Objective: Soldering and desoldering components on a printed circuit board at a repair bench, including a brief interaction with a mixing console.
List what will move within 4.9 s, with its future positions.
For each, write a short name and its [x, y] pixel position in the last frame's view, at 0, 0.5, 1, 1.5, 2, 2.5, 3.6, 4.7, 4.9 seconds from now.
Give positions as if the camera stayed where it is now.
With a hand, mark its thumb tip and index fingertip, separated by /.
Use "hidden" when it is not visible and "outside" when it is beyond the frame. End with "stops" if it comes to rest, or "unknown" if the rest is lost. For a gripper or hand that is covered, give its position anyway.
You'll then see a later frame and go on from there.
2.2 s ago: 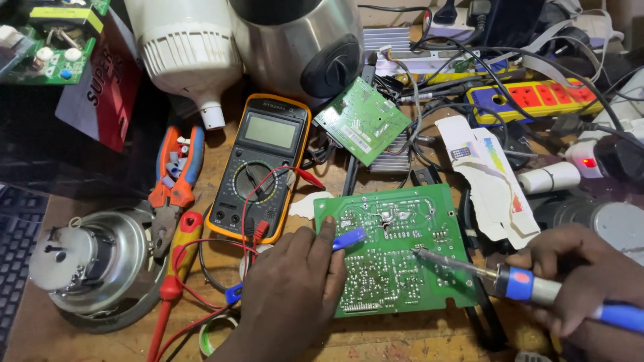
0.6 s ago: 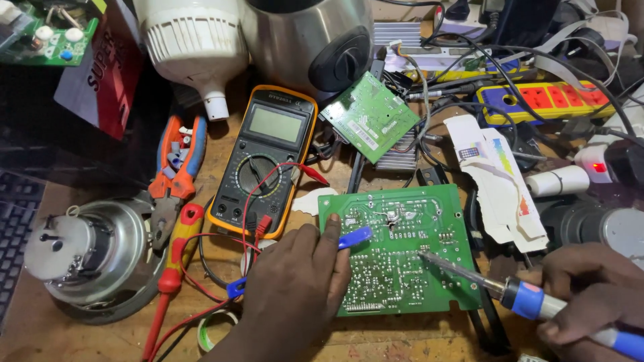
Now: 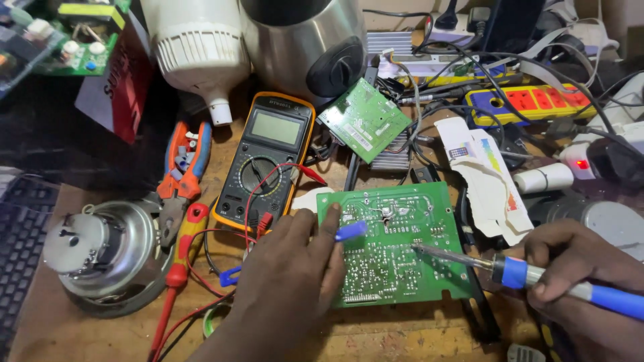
blue and grey soldering iron: [528, 277] [541, 267] [551, 262] [545, 262] [532, 261] [524, 270] [525, 266] [523, 263] [517, 264]
blue plastic brush: [295, 253] [355, 251] [328, 207] [298, 208] [300, 206] [304, 207] [336, 256] [299, 196] [300, 195]
large green circuit board: [392, 244] [398, 246] [396, 245] [389, 241] [390, 239] [390, 239] [380, 249] [376, 244] [375, 245]
left hand: [348, 253]/[344, 210] [377, 263]/[405, 250] [348, 225]/[379, 205] [337, 207]/[332, 196] [339, 205]/[334, 201] [341, 207]/[333, 205] [363, 269]/[379, 268] [329, 192]/[333, 187] [333, 196]/[335, 184]
right hand: [529, 294]/[537, 302] [535, 277]/[538, 279] [543, 273]/[549, 272] [547, 280]/[549, 277] [531, 281]/[532, 274] [527, 290]/[534, 295] [527, 284]/[534, 282] [525, 284]/[529, 277] [514, 286]/[518, 280]

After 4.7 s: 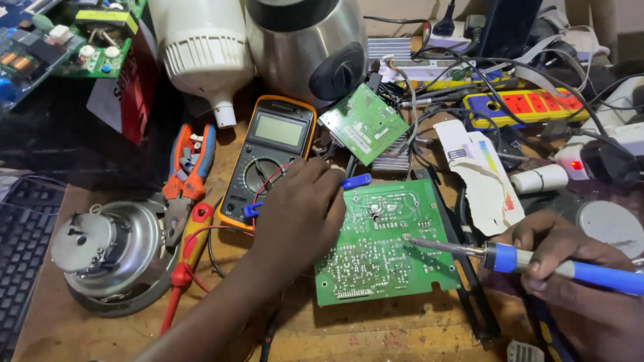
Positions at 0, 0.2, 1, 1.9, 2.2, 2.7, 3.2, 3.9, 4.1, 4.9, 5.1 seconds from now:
blue and grey soldering iron: [526, 260] [520, 262] [515, 280] [513, 230] [510, 236] [515, 275] [498, 314] [496, 336] [492, 337] [499, 316] [502, 314]
large green circuit board: [382, 242] [382, 243] [380, 243] [379, 249] [378, 255] [379, 258] [377, 252] [377, 251] stops
left hand: [337, 191]/[340, 186] [340, 195]/[342, 183] [347, 196]/[349, 177] [348, 199]/[350, 183] [348, 202]/[351, 187] [350, 204]/[351, 186] [344, 200]/[344, 181] stops
right hand: [529, 281]/[532, 273] [518, 283]/[522, 277] [513, 306]/[517, 310] [527, 256]/[518, 243] [522, 259]/[507, 241] [512, 305]/[513, 290] [491, 330]/[510, 326] [505, 349]/[530, 340] [491, 351]/[522, 344] [491, 324]/[500, 321] [499, 337]/[505, 317]

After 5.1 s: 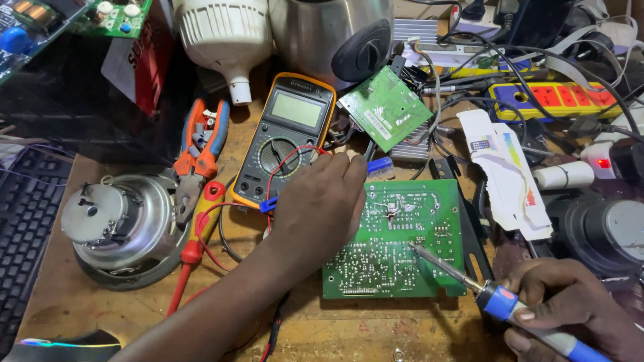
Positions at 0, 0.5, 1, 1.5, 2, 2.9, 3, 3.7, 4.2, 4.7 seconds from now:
blue and grey soldering iron: [518, 315] [527, 308] [534, 308] [539, 310] [542, 305] [538, 291] stops
blue plastic brush: [326, 185] [328, 181] [350, 236] [343, 205] [299, 163] [314, 188] [314, 187] [314, 188] [314, 188] [342, 210]
large green circuit board: [393, 239] [393, 239] [392, 244] [388, 211] [392, 208] [403, 226] stops
left hand: [361, 187]/[361, 170] [361, 186]/[363, 171] [374, 251]/[369, 263] [359, 213]/[369, 218] [329, 156]/[336, 163] [357, 185]/[348, 184] [356, 185]/[347, 185] [355, 186]/[348, 186] [355, 187]/[347, 186] [374, 215]/[399, 181]
right hand: [513, 338]/[523, 318] [519, 324]/[527, 314] [522, 325]/[530, 311] [521, 327]/[533, 313] [525, 320]/[537, 309] [522, 305]/[533, 285] [521, 304]/[530, 285] [521, 306]/[533, 288] [514, 311]/[531, 291] [523, 311]/[535, 289]

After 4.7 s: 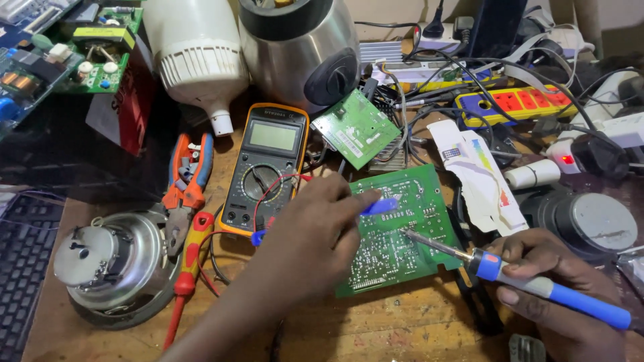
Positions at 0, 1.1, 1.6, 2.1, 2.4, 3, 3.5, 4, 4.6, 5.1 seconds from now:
blue and grey soldering iron: [515, 278] [517, 275] [527, 276] [512, 280] [511, 280] [508, 290] [501, 303] [506, 293] [508, 278] [502, 297]
blue plastic brush: [325, 221] [288, 221] [317, 208] stops
large green circuit board: [387, 230] [383, 241] [383, 245] stops
left hand: [355, 223]/[376, 188] [319, 228]/[336, 210] [346, 213]/[347, 208] stops
right hand: [504, 299]/[512, 277] [508, 294]/[515, 275] [521, 301]/[526, 275] [503, 302]/[505, 279] [503, 298]/[506, 276] [497, 309]/[502, 293] [486, 322]/[489, 315] [494, 315]/[499, 299] [502, 302]/[506, 277] [494, 313]/[497, 302]

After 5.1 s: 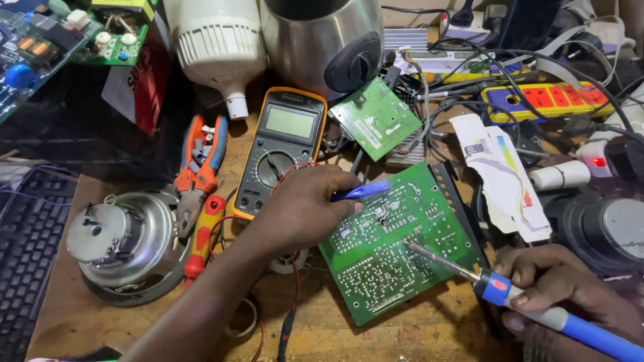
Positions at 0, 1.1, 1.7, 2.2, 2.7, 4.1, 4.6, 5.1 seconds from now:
blue and grey soldering iron: [521, 302] [524, 295] [525, 285] [527, 286] [527, 281] [537, 287] [535, 283] [544, 297]
blue plastic brush: [332, 197] [331, 198] [332, 197] [331, 198] [330, 197] [332, 216] [310, 201] [323, 208]
large green circuit board: [393, 241] [394, 242] [394, 241] [394, 242] [393, 242] [393, 239] [381, 228] [388, 245]
left hand: [361, 205]/[358, 203] [361, 204]/[359, 198] [360, 205]/[358, 200] [362, 205]/[357, 206] [362, 205]/[358, 205] [363, 219]/[366, 230] [352, 195]/[351, 195] [360, 217]/[383, 173]
right hand: [512, 318]/[516, 307] [513, 316]/[519, 301] [511, 306]/[522, 285] [517, 311]/[527, 291] [517, 303]/[523, 280] [524, 309]/[535, 289] [519, 304]/[532, 286] [530, 320]/[544, 301]

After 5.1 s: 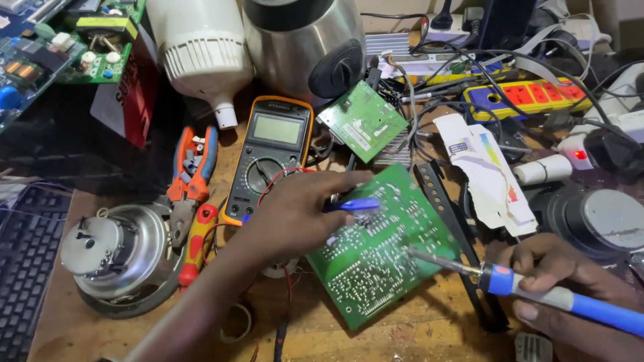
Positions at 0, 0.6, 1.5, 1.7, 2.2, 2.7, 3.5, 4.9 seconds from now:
blue and grey soldering iron: [527, 289] [512, 292] [504, 308] [505, 302] [504, 271] [502, 262] [503, 252] [504, 258]
left hand: [349, 219]/[369, 175] [358, 212]/[376, 184] stops
right hand: [516, 313]/[527, 293] [503, 309]/[510, 297] [515, 331]/[500, 319] [518, 319]/[503, 305] [499, 292]/[506, 285] [504, 288]/[510, 270] [510, 275]/[511, 250] [506, 288]/[510, 264]

